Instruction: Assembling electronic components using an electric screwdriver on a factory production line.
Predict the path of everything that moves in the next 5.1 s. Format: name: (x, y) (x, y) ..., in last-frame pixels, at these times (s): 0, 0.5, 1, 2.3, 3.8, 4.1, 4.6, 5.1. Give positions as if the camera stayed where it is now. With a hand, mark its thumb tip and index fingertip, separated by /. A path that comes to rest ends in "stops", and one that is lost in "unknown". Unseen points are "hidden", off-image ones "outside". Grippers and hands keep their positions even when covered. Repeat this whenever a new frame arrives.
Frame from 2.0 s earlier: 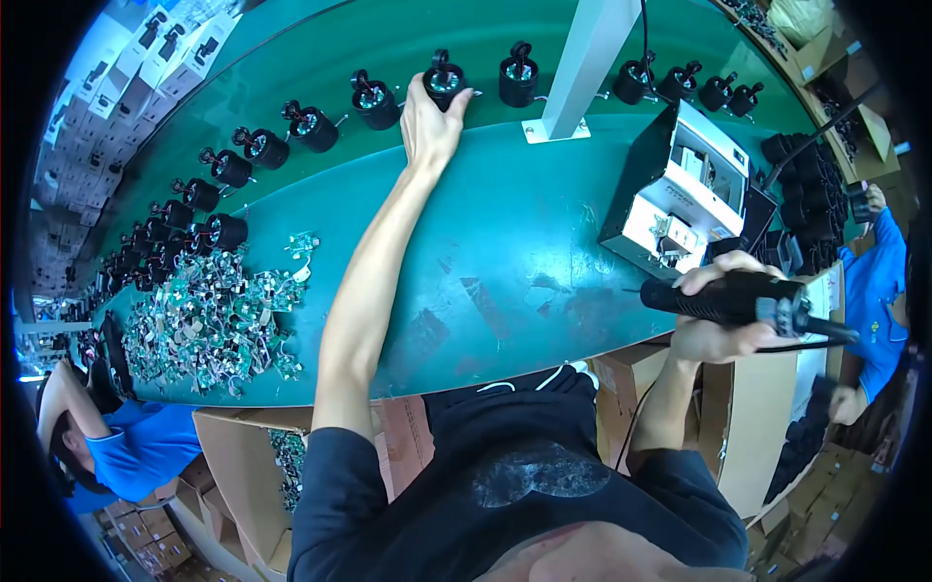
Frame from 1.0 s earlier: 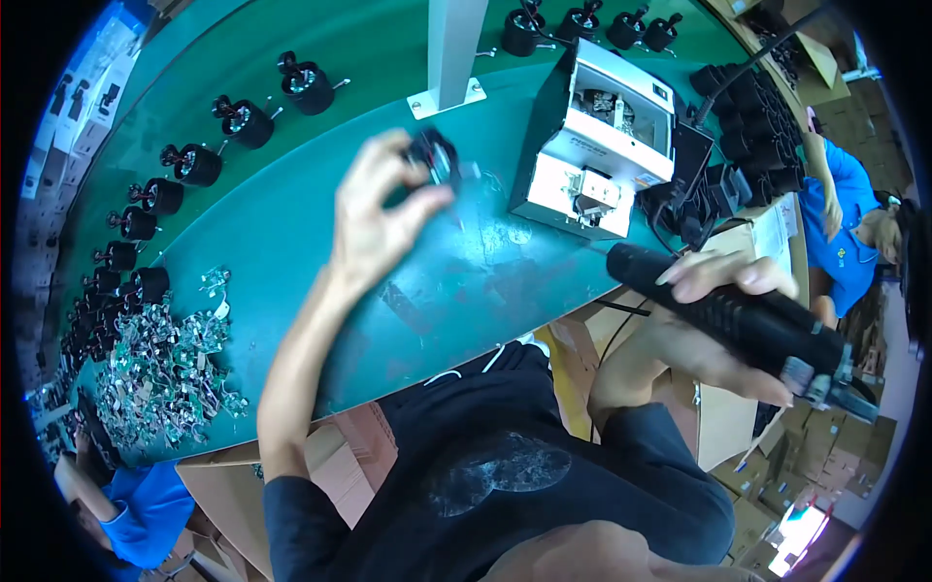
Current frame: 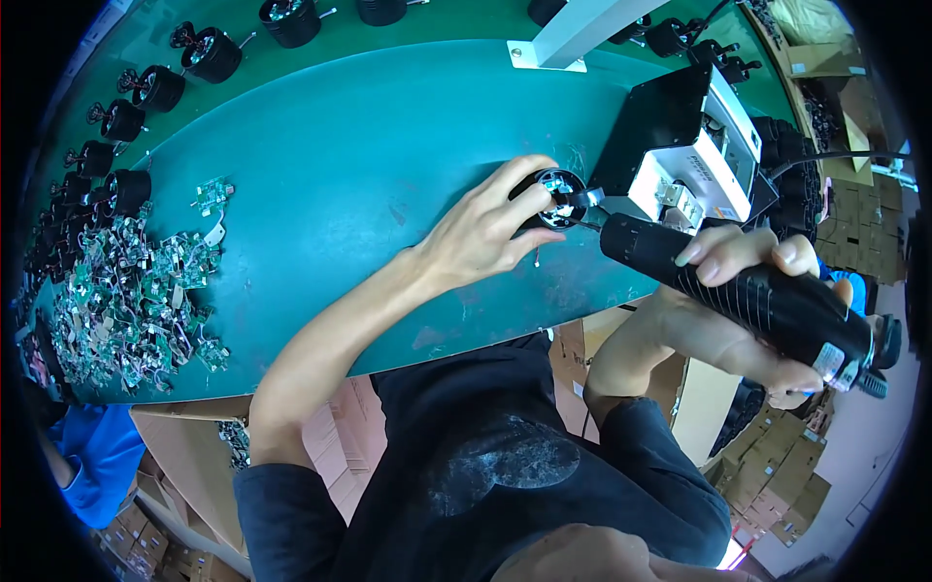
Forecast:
black electric screwdriver: (743, 288) (743, 291) (729, 273) (819, 316) (756, 276) (799, 324) (772, 326) (756, 290)
black cylindrical housing: (555, 199) (556, 202) (554, 206) (539, 199) (557, 203) (547, 201) (554, 217) (558, 219)
left hand: (551, 236)/(544, 211) (551, 238)/(540, 215) (552, 240)/(540, 218) (544, 237)/(534, 208) (551, 239)/(553, 207) (549, 238)/(558, 180) (542, 245)/(560, 175) (543, 249)/(566, 183)
right hand: (807, 406)/(861, 277) (806, 412)/(853, 263) (795, 409)/(851, 249) (845, 396)/(861, 306) (799, 411)/(865, 240) (825, 416)/(872, 311) (815, 428)/(869, 315) (808, 412)/(862, 274)

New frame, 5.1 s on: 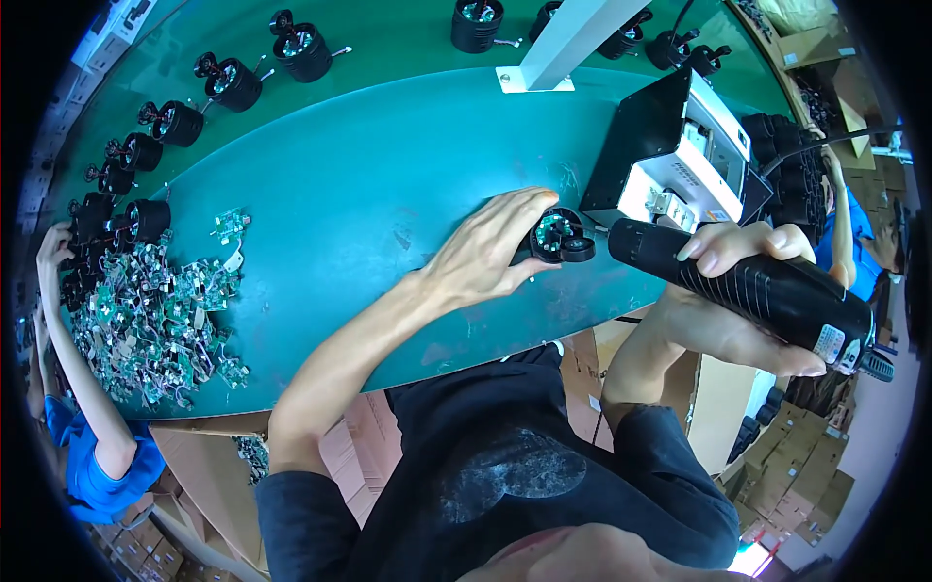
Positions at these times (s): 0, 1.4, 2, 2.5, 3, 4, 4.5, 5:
black electric screwdriver: (746, 288) (715, 295) (712, 300) (792, 331) (740, 309) (720, 283) (751, 311) (779, 293)
black cylindrical housing: (555, 236) (369, 26) (346, 38) stops
black cylindrical housing: (476, 23) (476, 23) (441, 21) (540, 211) (544, 214) (549, 214) (544, 216) (547, 225)
left hand: (542, 265)/(558, 200) (397, 33)/(343, 15) (457, 41)/(441, 22) (541, 243)/(528, 217) (547, 250)/(532, 223) (549, 253)/(540, 223) (546, 248)/(545, 201) (542, 259)/(549, 190)
right hand: (808, 405)/(854, 258) (745, 357)/(757, 247) (737, 361)/(755, 260) (807, 424)/(858, 305) (799, 417)/(847, 285) (787, 405)/(831, 244) (800, 436)/(861, 291) (832, 388)/(857, 267)

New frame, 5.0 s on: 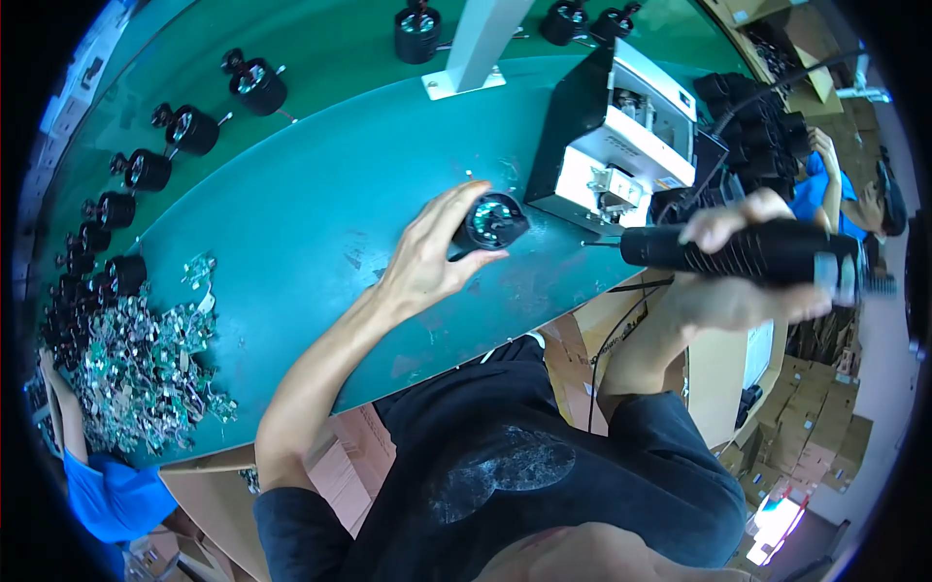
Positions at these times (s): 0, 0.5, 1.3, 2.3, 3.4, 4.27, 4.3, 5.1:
black electric screwdriver: (743, 253) (700, 249) (685, 241) (669, 264) (708, 287) (665, 242) (661, 244) (752, 247)
black cylindrical housing: (491, 223) (497, 228) (499, 226) (273, 73) stops
black cylindrical housing: (418, 33) (418, 33) (418, 33) (418, 33) (483, 212) stops
left hand: (494, 257)/(487, 187) (499, 260)/(497, 194) (499, 261)/(497, 196) (375, 47)/(345, 23) (493, 247)/(473, 227) (497, 247)/(478, 228) (496, 247)/(478, 228) (491, 252)/(481, 185)
right hand: (820, 346)/(829, 209) (787, 365)/(819, 208) (769, 358)/(804, 176) (674, 257)/(699, 197) (800, 375)/(830, 244) (778, 357)/(804, 183) (776, 359)/(800, 176) (821, 345)/(848, 221)

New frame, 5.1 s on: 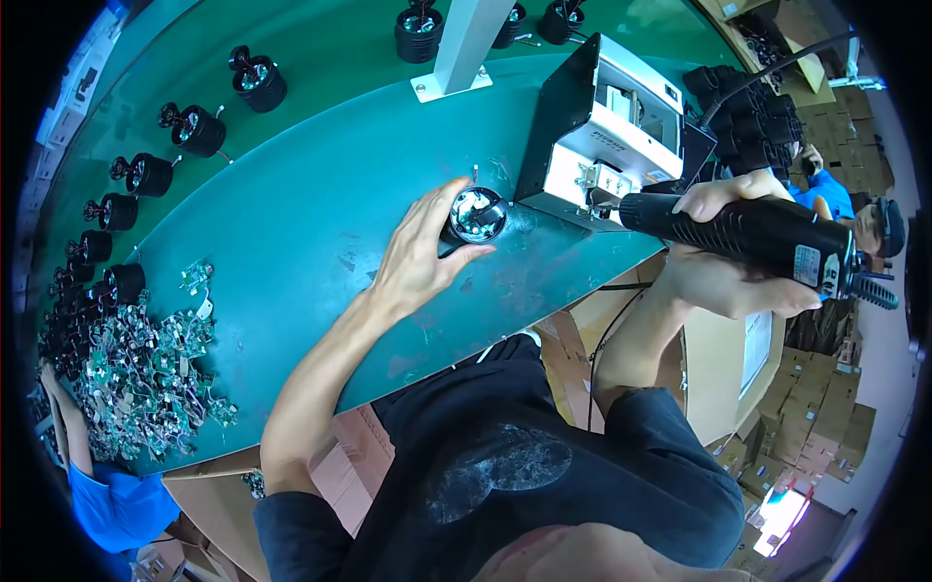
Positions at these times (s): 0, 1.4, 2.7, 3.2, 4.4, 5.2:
black electric screwdriver: (743, 236) (678, 249) (674, 254) (665, 264) (667, 249) (644, 244)
black cylindrical housing: (476, 215) (487, 231) (288, 63) (263, 79) stops
black cylindrical housing: (418, 33) (418, 33) (418, 33) (381, 37) (482, 208) (482, 208)
left hand: (484, 251)/(472, 184) (487, 260)/(486, 195) (334, 72)/(282, 59) (383, 61)/(365, 38) (492, 246)/(479, 214) (493, 248)/(481, 219)
right hand: (817, 330)/(839, 206) (781, 360)/(815, 218) (746, 322)/(742, 216) (715, 316)/(709, 213) (771, 345)/(791, 196) (763, 360)/(784, 170)

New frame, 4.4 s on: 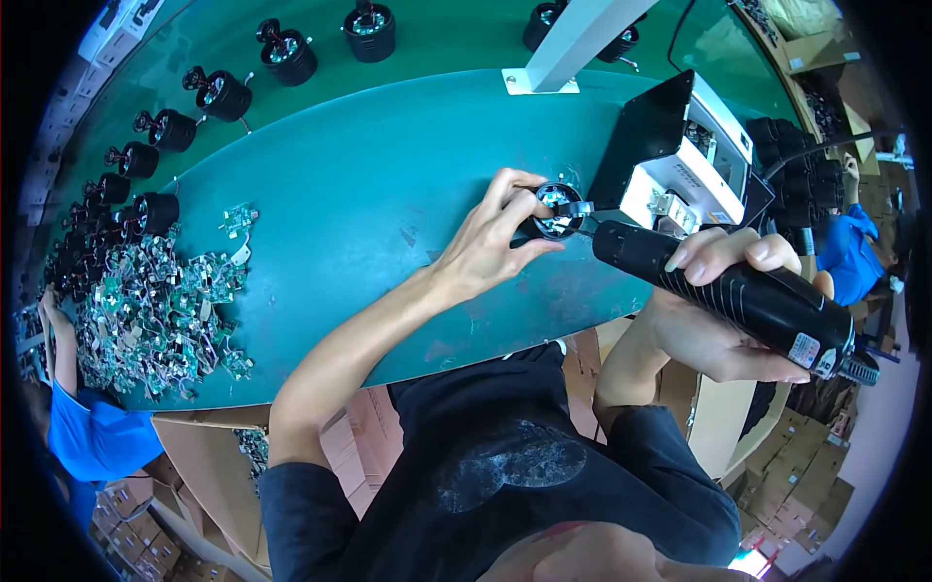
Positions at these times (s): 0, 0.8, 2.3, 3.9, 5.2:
black cylindrical housing: (555, 211) (554, 210) (560, 225) hidden (388, 24)
left hand: (551, 249)/(546, 216) (551, 251)/(547, 221) (551, 260)/(564, 196) unknown
right hand: (796, 391)/(839, 265) (791, 402)/(842, 244) (803, 399)/(854, 291) (812, 396)/(861, 278) (773, 353)/(785, 246)

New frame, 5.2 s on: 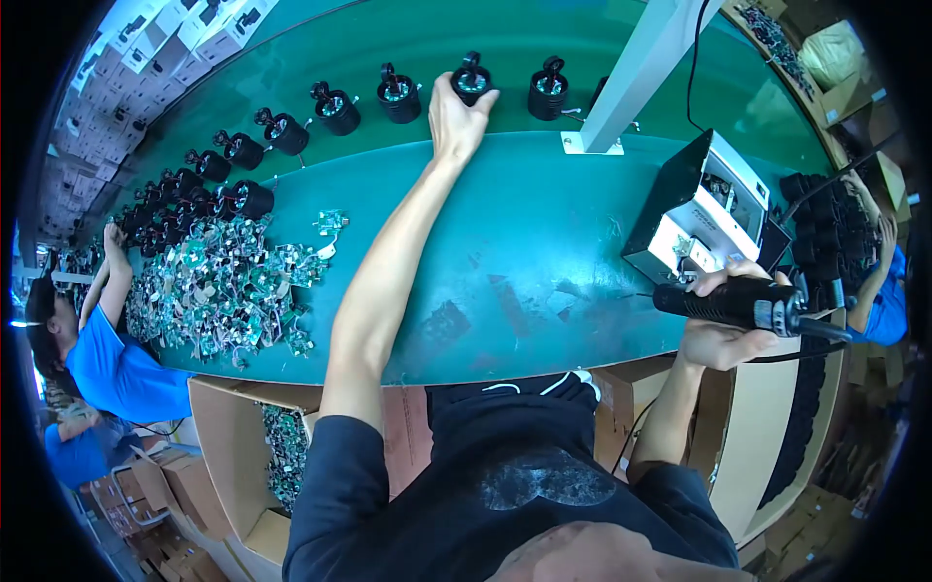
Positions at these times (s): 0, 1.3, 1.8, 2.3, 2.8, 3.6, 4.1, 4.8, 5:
black electric screwdriver: (731, 303) (790, 333) (744, 319) (734, 296) (707, 258) (778, 311) (743, 303) (732, 294) (749, 317)
black cylindrical housing: (470, 84) (441, 92) stops
black cylindrical housing: (548, 95) (584, 243) (591, 246) (594, 247) (595, 248) (591, 254) (599, 266) (600, 265) (550, 164)
left hand: (495, 100)/(455, 78) (585, 275)/(579, 258) (590, 277)/(583, 249) (592, 280)/(585, 251) (591, 276)/(587, 249) (587, 284)/(599, 228) (589, 291)/(602, 236) (588, 288)/(602, 236) (559, 193)/(537, 144)
right hand: (780, 369)/(788, 269) (820, 424)/(860, 311) (812, 403)/(840, 282) (804, 380)/(826, 257) (778, 355)/(780, 189) (845, 379)/(856, 271) (805, 395)/(840, 270) (798, 389)/(824, 253) (806, 391)/(826, 285)

